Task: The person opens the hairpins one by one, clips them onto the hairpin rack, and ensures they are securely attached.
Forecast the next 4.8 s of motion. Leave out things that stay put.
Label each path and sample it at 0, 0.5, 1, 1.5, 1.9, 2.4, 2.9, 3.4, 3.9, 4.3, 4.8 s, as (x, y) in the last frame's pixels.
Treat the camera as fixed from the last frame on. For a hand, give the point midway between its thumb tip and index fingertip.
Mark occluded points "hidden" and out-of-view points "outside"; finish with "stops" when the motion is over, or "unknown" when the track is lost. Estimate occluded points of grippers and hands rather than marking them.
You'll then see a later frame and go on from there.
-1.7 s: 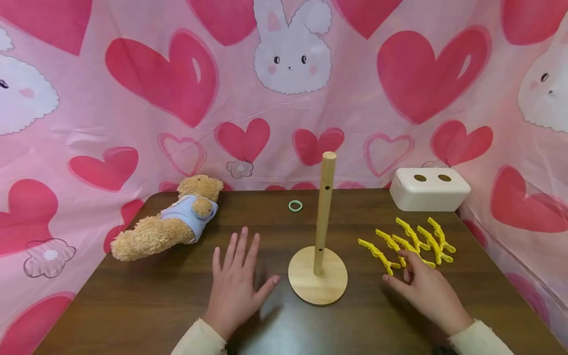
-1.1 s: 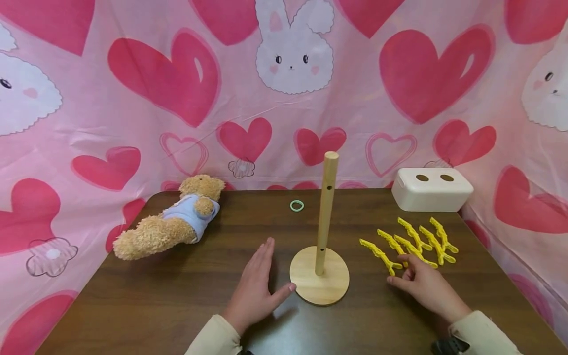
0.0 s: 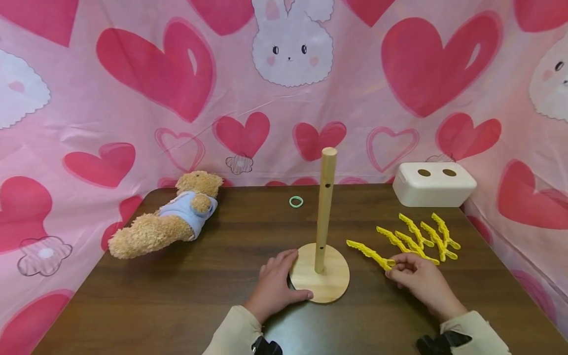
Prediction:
yellow hair clip: (373, 255) (355, 266) (344, 267) (336, 266) (328, 267) (324, 270) stops
yellow hair clip: (395, 240) (395, 240) (395, 240) (395, 240) (395, 240) (395, 240) (395, 240) (395, 240) (395, 240) (395, 240) (370, 249)
right hand: (389, 270) (377, 283) (364, 283) (355, 282) (348, 281) (343, 279) (342, 275) (356, 270) (386, 259) (395, 256) (385, 259)

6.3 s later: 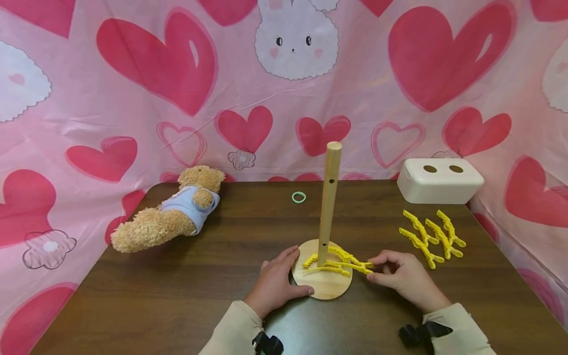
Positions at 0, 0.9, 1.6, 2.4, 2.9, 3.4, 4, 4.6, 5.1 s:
yellow hair clip: (349, 260) (330, 259) (327, 261) stops
yellow hair clip: (422, 246) (422, 246) (422, 246) (422, 246) (422, 246) (422, 246) (421, 247) (399, 245) (370, 252)
right hand: (369, 274) (348, 271) (345, 265) (347, 263) (375, 257) (416, 255) (434, 262) (415, 260) (387, 269)

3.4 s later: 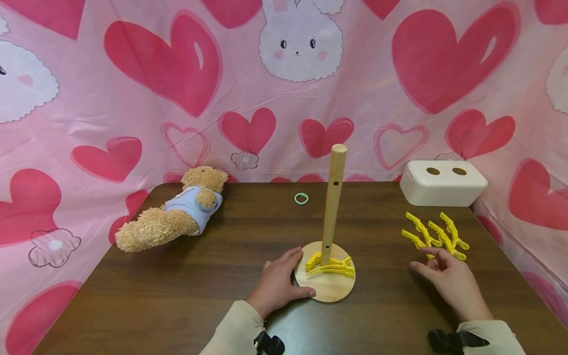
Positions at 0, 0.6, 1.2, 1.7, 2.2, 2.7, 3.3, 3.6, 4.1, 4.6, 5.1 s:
yellow hair clip: (422, 245) (425, 248) (402, 247) (373, 253) (353, 261) (336, 258) (330, 259) stops
right hand: (419, 257) (437, 264) (418, 262) (390, 271) (370, 278) (355, 274) (346, 269) (348, 268) (367, 249) (412, 232) (410, 238)

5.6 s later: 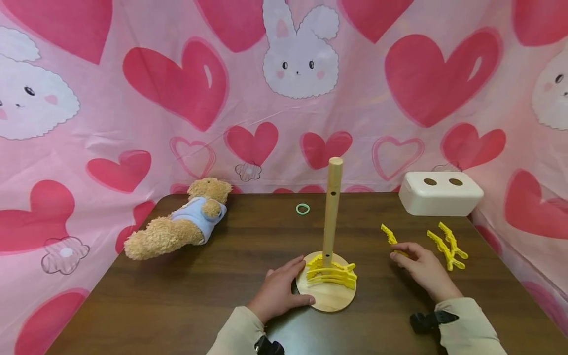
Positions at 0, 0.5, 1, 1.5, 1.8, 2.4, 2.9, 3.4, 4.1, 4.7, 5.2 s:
yellow hair clip: (392, 239) (392, 242) (391, 241) (389, 241) (384, 239) (367, 242) (362, 247) (357, 254) (335, 256) stops
right hand: (394, 253) (409, 256) (403, 257) (404, 255) (400, 246) (386, 251) (382, 256) (376, 263) (355, 266) stops

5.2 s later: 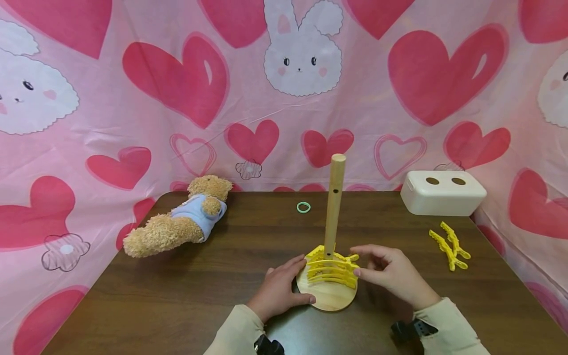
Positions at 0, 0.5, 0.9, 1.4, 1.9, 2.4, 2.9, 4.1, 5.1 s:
yellow hair clip: (446, 248) (446, 248) (446, 248) (446, 248) (438, 238) (417, 235) (421, 242) (394, 229) (364, 237)
right hand: (354, 264) (381, 245) (410, 243) (418, 247) (421, 248) (410, 245) (437, 250) (409, 237) (382, 250)

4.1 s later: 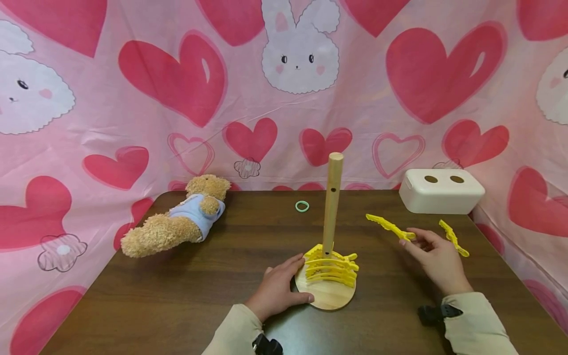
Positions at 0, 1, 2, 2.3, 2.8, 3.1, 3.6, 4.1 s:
yellow hair clip: (392, 228) (363, 235) (335, 248) stops
right hand: (408, 236) (380, 248) (351, 260) (350, 260) (351, 257) (358, 257) (383, 243) (407, 232)

